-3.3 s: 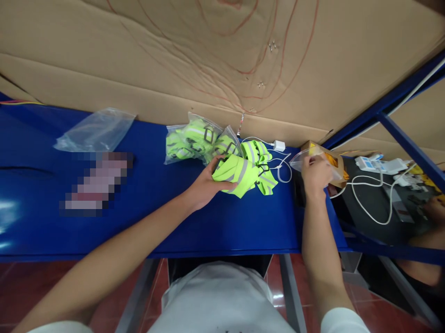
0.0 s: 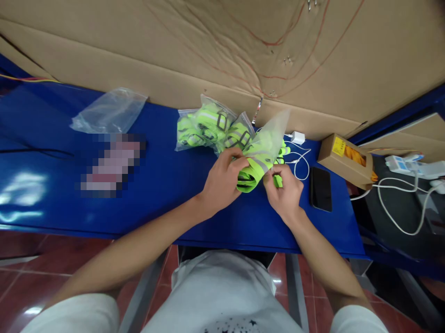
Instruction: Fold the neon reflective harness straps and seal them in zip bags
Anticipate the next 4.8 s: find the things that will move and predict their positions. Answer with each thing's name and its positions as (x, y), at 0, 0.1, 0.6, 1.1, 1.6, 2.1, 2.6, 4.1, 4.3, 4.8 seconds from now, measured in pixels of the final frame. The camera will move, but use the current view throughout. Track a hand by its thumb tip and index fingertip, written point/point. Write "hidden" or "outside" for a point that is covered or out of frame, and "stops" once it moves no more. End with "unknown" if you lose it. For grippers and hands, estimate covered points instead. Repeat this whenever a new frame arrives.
folded neon reflective harness: (255, 166) (252, 167) (254, 182) (271, 182) (263, 188) (257, 193) (243, 206) (238, 207) (243, 204) (246, 200)
clear zip bag: (268, 141) (268, 143) (260, 152) (250, 188) (247, 190) (248, 196) (243, 206) (238, 206) (243, 202) (246, 199)
left hand: (247, 179)/(250, 169) (245, 173)/(246, 166) (256, 194)/(256, 155) (264, 208)/(263, 178) (262, 213)/(264, 183) (274, 210)/(267, 180) (274, 226)/(272, 173) (248, 186)/(250, 195) (246, 186)/(251, 188) (243, 176)/(251, 179)
right hand: (269, 172)/(268, 176) (264, 174)/(262, 177) (249, 197)/(242, 175) (271, 184)/(280, 155) (264, 191)/(259, 176) (264, 193)/(257, 179) (263, 217)/(249, 184) (264, 198)/(271, 196) (269, 192)/(272, 183) (271, 187)/(274, 189)

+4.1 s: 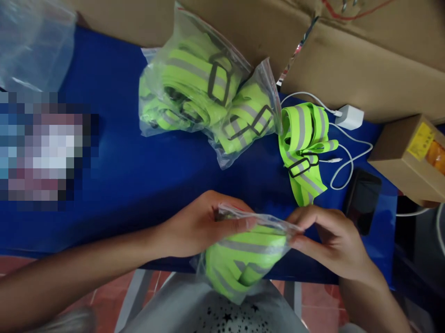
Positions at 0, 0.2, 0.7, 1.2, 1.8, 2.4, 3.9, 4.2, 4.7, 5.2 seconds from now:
folded neon reflective harness: (242, 256) (250, 251) (256, 241) (262, 241) (262, 243) (261, 250) (260, 261) (260, 263) (253, 275) (254, 261)
clear zip bag: (242, 253) (250, 246) (256, 237) (262, 236) (262, 238) (261, 245) (258, 257) (257, 258) (250, 271) (251, 257)
left hand: (261, 223)/(262, 229) (259, 223)/(264, 217) (255, 200)/(266, 198) (250, 190)/(267, 197) (257, 204)/(271, 201) (260, 210)/(275, 208) (259, 212)/(263, 213) (257, 206)/(260, 210) (260, 218)/(259, 221) (251, 202)/(254, 208)
right hand: (284, 239)/(297, 240) (294, 227)/(303, 216) (297, 216)/(302, 221) (301, 211)/(309, 213) (292, 207)/(296, 212) (287, 214)/(291, 216) (273, 220)/(276, 220) (271, 221)/(272, 219) (263, 226)/(265, 224) (275, 220)/(292, 232)

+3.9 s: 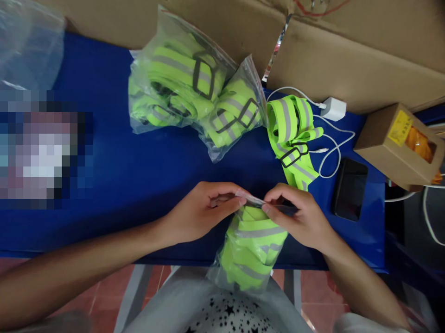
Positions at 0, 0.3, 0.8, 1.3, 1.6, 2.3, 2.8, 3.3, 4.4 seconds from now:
folded neon reflective harness: (252, 246) (251, 247) (246, 259) (246, 245) (249, 232) (213, 263) stops
clear zip bag: (250, 242) (249, 244) (243, 256) (243, 241) (246, 229) (220, 259) (216, 259) (218, 260) (220, 259)
left hand: (249, 200)/(254, 201) (247, 194)/(251, 199) (250, 205)/(250, 209) (239, 189)/(243, 195) (242, 197)/(244, 168) (231, 240)/(249, 238) (256, 246)/(239, 239) (249, 238)/(235, 242) (251, 237)/(237, 240)
right hand: (263, 207)/(266, 208) (262, 208)/(263, 207) (255, 214)/(257, 211) (265, 207)/(282, 218) (274, 194)/(276, 200) (260, 243)/(260, 238) (256, 242)/(256, 242) (253, 235)/(253, 230) (261, 221)/(264, 223)

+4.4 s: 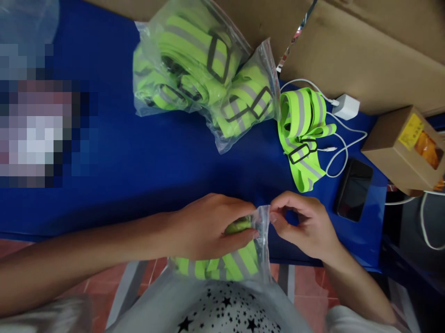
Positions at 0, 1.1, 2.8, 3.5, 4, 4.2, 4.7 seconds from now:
folded neon reflective harness: (217, 255) (220, 242) hidden (88, 29) stops
clear zip bag: (224, 252) (227, 238) hidden (86, 28) stops
neon reflective harness with black buckle: (303, 135) (303, 135) (303, 135) (303, 135) (303, 135) (303, 135) (302, 144)
left hand: (257, 231)/(241, 233) (257, 215)/(252, 214) unknown
right hand: (267, 216)/(270, 218) (274, 211)/(268, 218) (281, 194)/(268, 180) (262, 197)/(255, 191) (283, 182)/(273, 171) (289, 158)/(301, 132) (296, 138)/(295, 93)

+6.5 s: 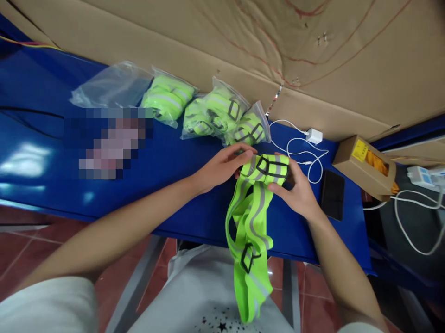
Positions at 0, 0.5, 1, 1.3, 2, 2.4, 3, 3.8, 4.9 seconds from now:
neon reflective harness with black buckle: (253, 217) (248, 215) (249, 208) (251, 216) (247, 219) (246, 218) (237, 216) (250, 216) (279, 199)
left hand: (258, 154)/(259, 155) (262, 177)/(260, 155) (264, 163)/(260, 172) (261, 172)/(261, 144) (258, 189)/(267, 168) (257, 187)/(267, 168) (260, 178)/(259, 159) (258, 180)/(264, 162) unknown
right hand: (266, 185)/(274, 157) (292, 164)/(270, 185) (275, 186)/(295, 158) (290, 172)/(287, 174) (280, 154)/(278, 151) (270, 134)/(269, 144) (266, 182)/(268, 160) (270, 188)/(269, 158) outside

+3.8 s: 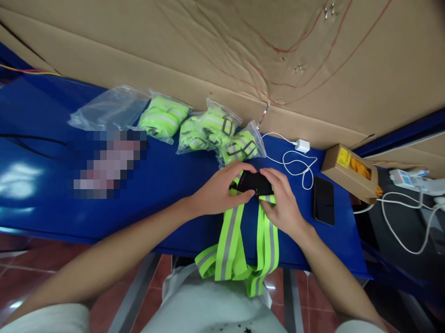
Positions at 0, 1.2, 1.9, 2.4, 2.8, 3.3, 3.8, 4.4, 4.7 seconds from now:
neon reflective harness with black buckle: (245, 227) (262, 200) (251, 190) (251, 194) (249, 206) (247, 211) (244, 208) stops
right hand: (264, 197)/(260, 170) outside (430, 156)/(402, 155) (383, 149)/(354, 147) (283, 184)/(275, 159) (278, 188)/(273, 161) (271, 186)/(285, 163) (268, 188)/(275, 170) (261, 196)/(260, 177)

